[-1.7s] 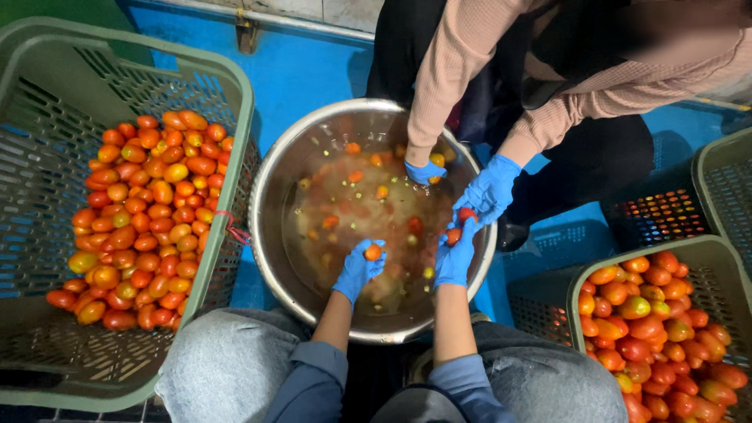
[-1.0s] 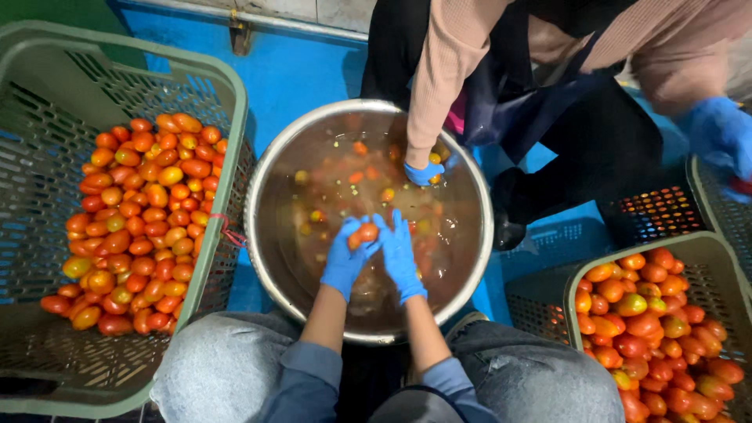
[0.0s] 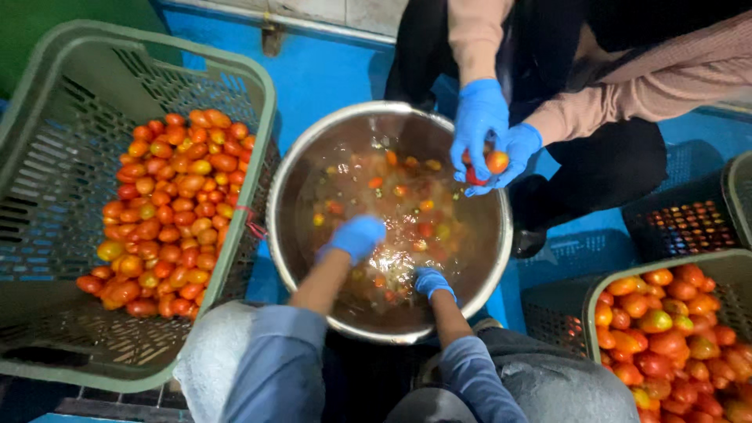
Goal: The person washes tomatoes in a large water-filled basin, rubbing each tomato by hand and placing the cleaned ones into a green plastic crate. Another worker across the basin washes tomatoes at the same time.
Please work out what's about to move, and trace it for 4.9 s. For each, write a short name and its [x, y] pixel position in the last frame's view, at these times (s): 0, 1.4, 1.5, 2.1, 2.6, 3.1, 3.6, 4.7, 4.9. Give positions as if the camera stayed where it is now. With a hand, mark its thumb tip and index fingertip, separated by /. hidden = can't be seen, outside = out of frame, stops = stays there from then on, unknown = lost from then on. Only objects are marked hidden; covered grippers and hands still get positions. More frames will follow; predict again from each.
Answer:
pair of orange-red tomatoes: hidden hidden hidden [399, 268] [376, 247] [376, 254] hidden hidden hidden
left hand: [377, 229]/[376, 230] [374, 306]/[373, 295] [373, 305]/[372, 295] [397, 255]/[410, 240] [378, 217]/[385, 226] [387, 232]/[381, 230] [396, 252]/[398, 253] [262, 158]/[219, 134] [349, 191]/[345, 193]
right hand: [405, 280]/[401, 272] [397, 288]/[400, 287] [398, 285]/[399, 285] [411, 234]/[396, 230] [366, 254]/[380, 241] [381, 244]/[378, 241] [384, 252]/[382, 250] [373, 285]/[379, 253] [385, 267]/[382, 254]

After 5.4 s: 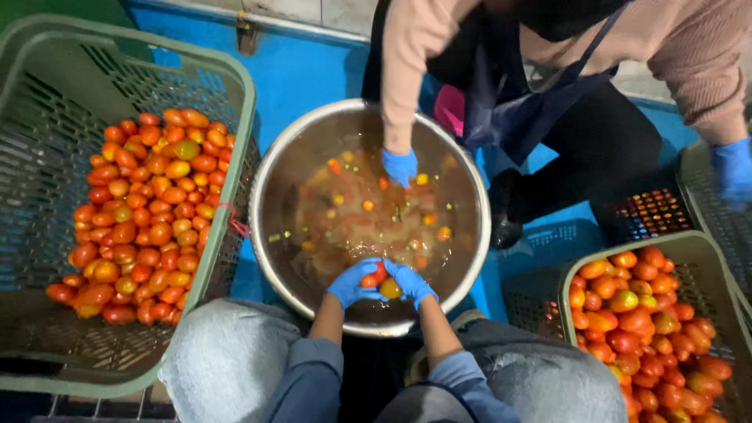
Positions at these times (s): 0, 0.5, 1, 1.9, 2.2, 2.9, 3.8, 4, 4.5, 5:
handful of red tomatoes: [374, 276] [366, 270] [366, 274] [369, 256] [365, 253] [365, 235] [369, 243] [370, 242] [374, 245] [373, 265]
yellow-green oblong tomato: [391, 288] [392, 268] [387, 268] [387, 251] [389, 250] [392, 235] [453, 187] [453, 187] [458, 189] hidden
left hand: [383, 257]/[389, 251] [366, 245]/[376, 246] [363, 236]/[383, 257] [389, 251]/[382, 241] [384, 244]/[375, 230] [384, 229]/[374, 214] [359, 216]/[369, 213] [373, 222]/[371, 216] [369, 219]/[381, 217] [376, 226]/[389, 237]
right hand: [374, 252]/[369, 261] [386, 241]/[376, 245] [386, 244]/[373, 241] [391, 235]/[391, 231] [374, 248]/[378, 231] [378, 241]/[388, 221] [444, 202]/[469, 187] [444, 203]/[467, 188] [447, 202]/[467, 189] [377, 229]/[371, 231]

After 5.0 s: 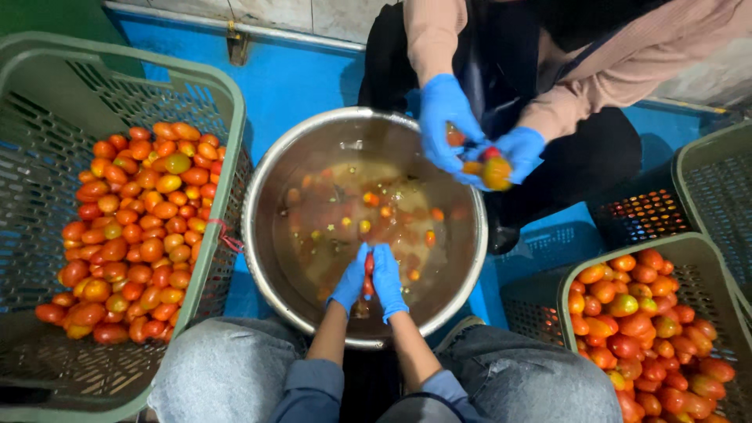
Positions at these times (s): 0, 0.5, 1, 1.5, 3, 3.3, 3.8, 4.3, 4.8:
handful of red tomatoes: [369, 275] [286, 150] [257, 179] [261, 188] hidden hidden hidden hidden hidden
handful of red and orange tomatoes: hidden hidden hidden hidden [364, 291] [366, 289] [371, 284] [376, 279] [372, 244]
left hand: [371, 235]/[385, 246] [296, 156]/[297, 145] [265, 199]/[270, 165] [267, 206]/[275, 171] [376, 269]/[371, 267] [365, 284]/[353, 281] [372, 300]/[358, 302] [376, 263]/[386, 270] [350, 228]/[370, 209]
right hand: [372, 239]/[366, 240] [385, 239]/[389, 232] [355, 235]/[372, 198] [343, 253]/[347, 214] [352, 270]/[349, 269] [361, 289]/[368, 282] [357, 303]/[362, 291] [389, 249]/[375, 249] [411, 222]/[397, 206]

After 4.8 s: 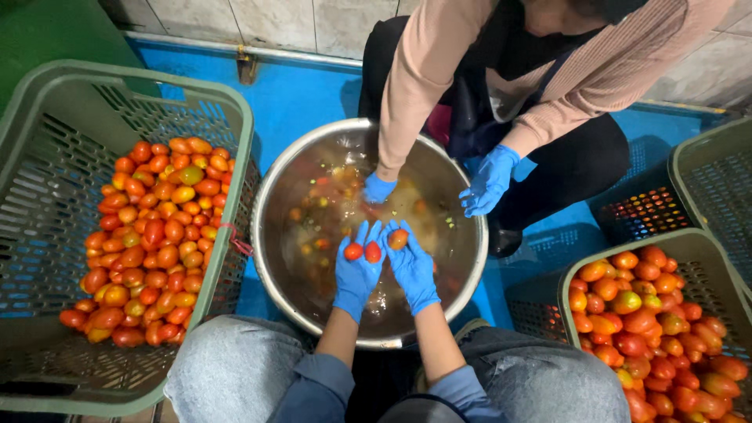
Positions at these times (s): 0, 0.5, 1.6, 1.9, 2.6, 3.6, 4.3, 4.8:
left hand: [353, 233]/[372, 214] [374, 224]/[385, 220] [210, 231]/[153, 208] [249, 262]/[223, 218] [248, 261]/[228, 217] [377, 249]/[365, 234] [354, 242]/[377, 246] [360, 298]/[358, 296]
right hand: [412, 226]/[399, 211] [403, 225]/[396, 211] [367, 249]/[371, 243] [317, 260]/[335, 228] [311, 305]/[314, 292] [402, 247]/[379, 250] [408, 249]/[395, 243] [380, 293]/[379, 278]

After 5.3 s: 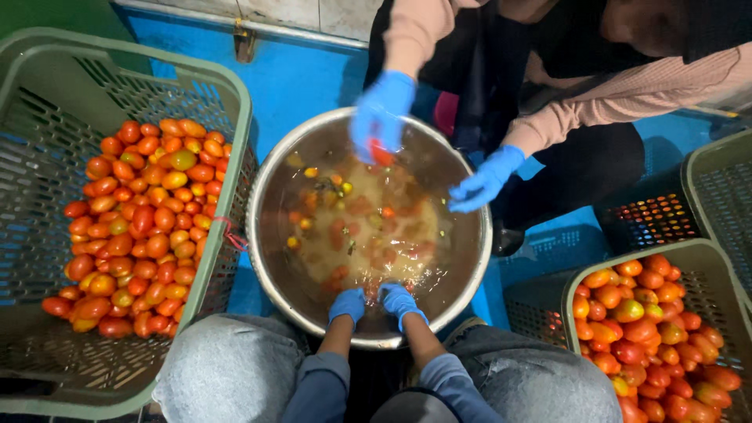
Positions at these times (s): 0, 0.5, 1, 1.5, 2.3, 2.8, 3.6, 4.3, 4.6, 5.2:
handful of orange-red tomatoes: [383, 273] [375, 277] [378, 259] [378, 256] [248, 141] hidden hidden hidden hidden hidden
handful of red tomatoes: hidden hidden hidden hidden hidden hidden hidden hidden [297, 272] [286, 247]
left hand: [368, 289]/[366, 292] [388, 264]/[386, 245] [365, 237]/[386, 236] [364, 234]/[387, 231] [213, 148]/[238, 135] [219, 269]/[154, 236] [217, 263]/[171, 239] [215, 258]/[178, 235] [216, 263]/[184, 242] [213, 264]/[197, 250]
right hand: [360, 286]/[368, 284] [383, 240]/[367, 234] [399, 232]/[380, 221] [386, 242]/[375, 231] [392, 250]/[386, 244] [334, 285]/[346, 262] [295, 284]/[299, 258] [307, 256]/[306, 247] [282, 254]/[280, 255] [266, 242]/[273, 236]

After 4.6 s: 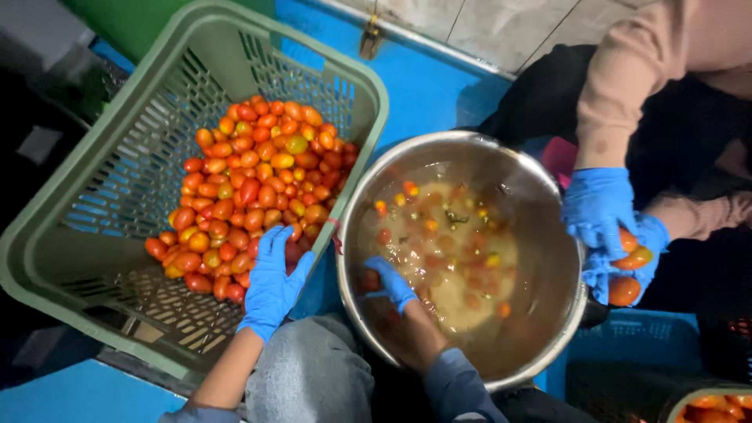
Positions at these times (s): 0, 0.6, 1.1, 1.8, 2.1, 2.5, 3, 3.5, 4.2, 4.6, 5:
handful of red tomatoes: [370, 280] [365, 252] [434, 310] [438, 333] [431, 323] [455, 301] [461, 295] [463, 293] [539, 282] [559, 293] [510, 278]
left hand: [310, 257]/[288, 227] [308, 257]/[296, 239] [372, 270]/[382, 251] [437, 308]/[428, 302] [442, 329]/[439, 313] [464, 306]/[456, 282] [474, 304]/[468, 275] [472, 300]/[469, 272] [457, 280]/[460, 272] [458, 281]/[460, 273] [448, 273]/[456, 275]
right hand: [361, 258]/[357, 257] [350, 242]/[355, 237] [435, 293]/[414, 288] [426, 305]/[432, 301] [426, 298]/[435, 309] [467, 275]/[452, 274] [473, 273]/[463, 269] [470, 274]/[465, 267] [564, 276]/[554, 263] [594, 290]/[582, 271] [529, 276]/[525, 262]

